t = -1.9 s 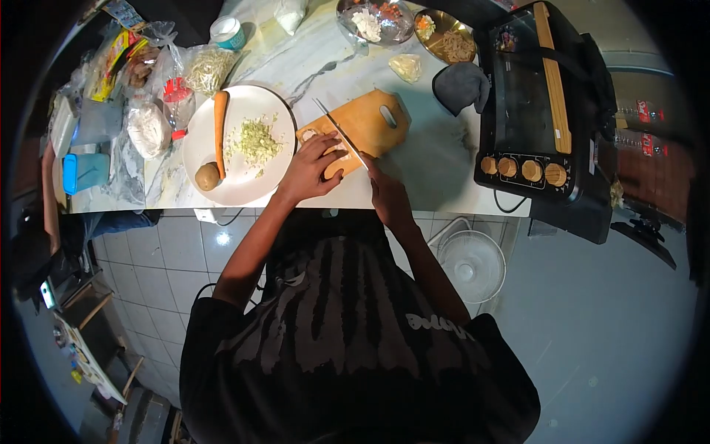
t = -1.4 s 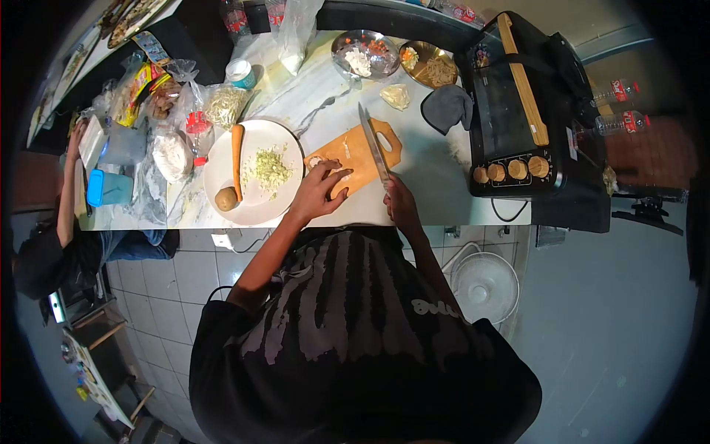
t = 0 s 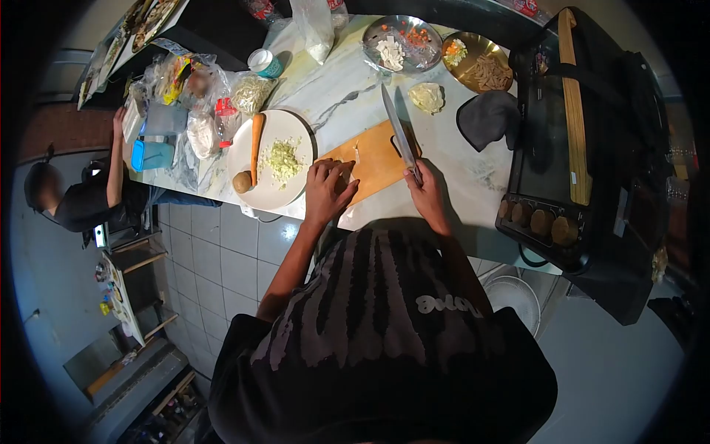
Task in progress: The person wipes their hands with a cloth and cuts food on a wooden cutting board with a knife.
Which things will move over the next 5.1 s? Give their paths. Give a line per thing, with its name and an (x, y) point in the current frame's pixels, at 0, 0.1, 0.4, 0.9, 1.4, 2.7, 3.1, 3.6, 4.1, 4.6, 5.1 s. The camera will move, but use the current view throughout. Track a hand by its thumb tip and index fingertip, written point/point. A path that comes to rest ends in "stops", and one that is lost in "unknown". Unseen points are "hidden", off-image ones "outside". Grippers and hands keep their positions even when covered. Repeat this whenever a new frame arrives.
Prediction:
large kitchen knife: (401, 135) (400, 135) (400, 134) (401, 136) (401, 135) (395, 112) (385, 118) (375, 118) (391, 172) stops
small garlic piece: (356, 152) (356, 152) (356, 152) (356, 152) hidden (374, 164) (372, 158) (368, 160) hidden hidden hidden
left hand: (355, 180)/(349, 161) (356, 180)/(350, 162) (353, 187)/(347, 172) (350, 185)/(347, 180) (353, 158)/(343, 151) (369, 160)/(376, 159) (366, 160)/(367, 155) stops
right hand: (403, 167)/(407, 165) (403, 168)/(408, 167) (403, 168)/(409, 168) (404, 167)/(407, 164) (403, 168)/(408, 163) (379, 158)/(388, 146) (382, 145)/(387, 137) (394, 148)/(400, 139) (409, 209)/(403, 182) (411, 211)/(403, 184) (412, 208)/(404, 178)

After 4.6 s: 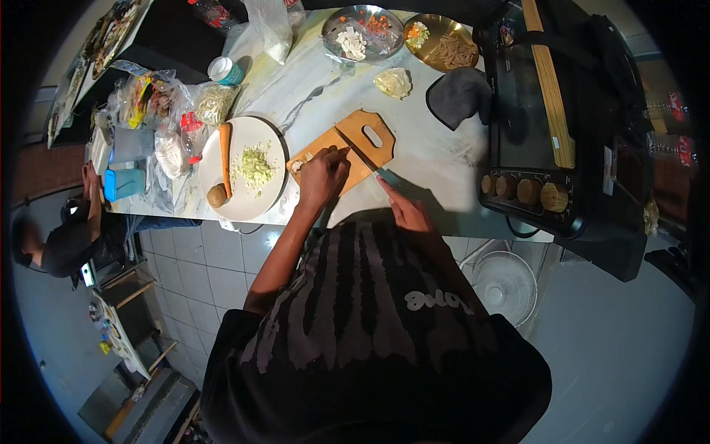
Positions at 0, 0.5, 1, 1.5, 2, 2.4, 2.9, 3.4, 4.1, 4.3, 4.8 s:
left hand: (343, 159)/(344, 149) (342, 159)/(344, 148) (342, 160)/(346, 147) (340, 158)/(339, 145) (341, 157)/(339, 147) (339, 157)/(339, 148) (341, 157)/(338, 150) (339, 157)/(338, 148) (341, 156)/(325, 156) stops

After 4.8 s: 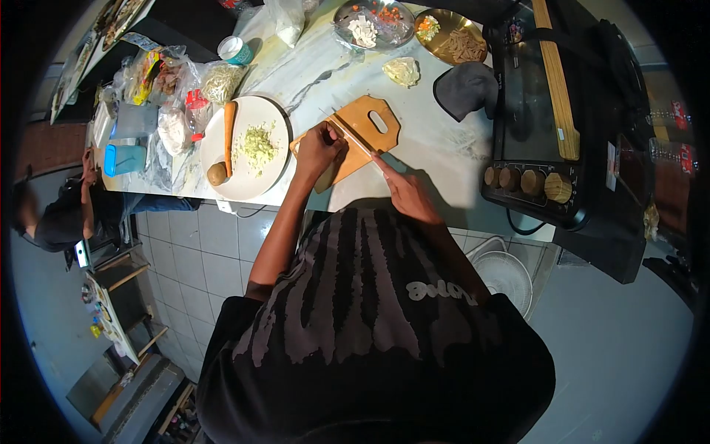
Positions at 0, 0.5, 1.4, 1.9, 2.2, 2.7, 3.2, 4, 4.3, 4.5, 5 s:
large kitchen knife: (363, 147) (362, 149) (361, 154) (364, 147) (358, 154) (355, 156) (362, 154) (358, 156) (356, 161) (351, 165) (350, 167)
left hand: (344, 138)/(331, 139) (343, 137)/(328, 136) (345, 145)/(338, 140) (338, 142)/(336, 138) (337, 141)/(335, 139) (338, 147)/(333, 146) (333, 143)/(330, 136) (334, 145)/(318, 143) stops
right hand: (388, 177)/(376, 150) (390, 179)/(376, 150) (381, 180)/(370, 155) (386, 179)/(377, 153) (379, 183)/(371, 158) (378, 186)/(367, 157) (380, 182)/(374, 159) (374, 186)/(369, 163) (375, 190)/(371, 168) (366, 194)/(363, 174) (367, 191)/(364, 172)

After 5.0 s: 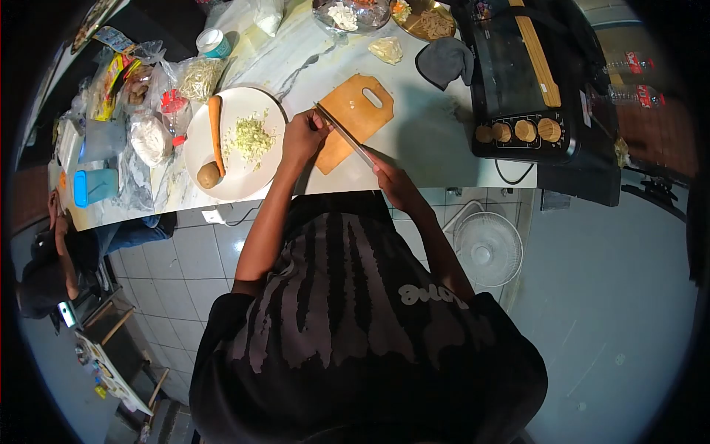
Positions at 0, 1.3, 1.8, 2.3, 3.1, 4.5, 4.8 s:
large kitchen knife: (353, 144) (367, 118) (381, 121) (381, 130) (374, 137) (279, 144) (291, 133)
small garlic piece: hidden (353, 104) hidden hidden hidden (236, 135) hidden
left hand: (332, 126)/(317, 129) (354, 101)/(356, 104) (345, 109)/(345, 104) (342, 111)/(326, 108) (336, 112)/(328, 110) (235, 132)/(242, 134) (233, 131)/(237, 140)
right hand: (374, 164)/(366, 147) (386, 136)/(383, 157) (400, 138)/(398, 150) (399, 146)/(395, 130) (388, 154)/(384, 139) (301, 149)/(297, 140) (317, 144)/(312, 135)

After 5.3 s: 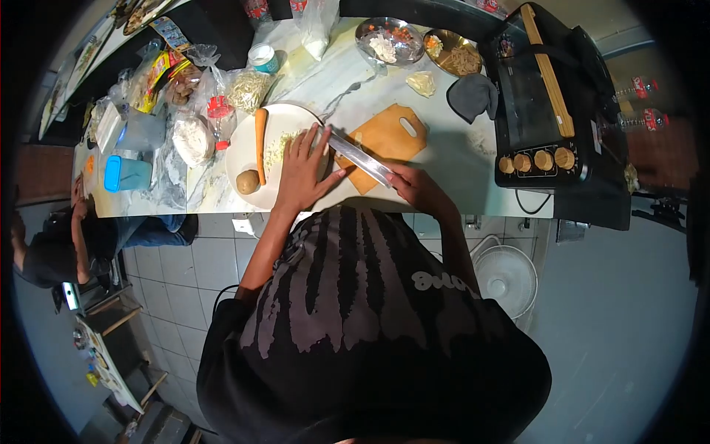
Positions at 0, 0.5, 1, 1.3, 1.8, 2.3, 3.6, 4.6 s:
large kitchen knife: (364, 162) (416, 134) (408, 152) (415, 147) (410, 134) (414, 135) (403, 174) (383, 175)
pale garlic slices: (358, 141) (358, 141) (358, 141) (366, 146) (370, 155) stops
left hand: (343, 167)/(330, 127) (361, 162)/(361, 152) (367, 157)/(365, 152) (378, 163)/(373, 154) (326, 133)/(321, 123) (336, 130)/(329, 127) (376, 179)/(378, 164) (370, 176)/(374, 164)
right hand: (388, 174)/(381, 162) (425, 165)/(427, 150) (414, 179)/(418, 164) (419, 170)/(422, 159) (419, 158)/(419, 143) (425, 158)/(424, 148) (407, 206)/(414, 186) (391, 212)/(393, 188)

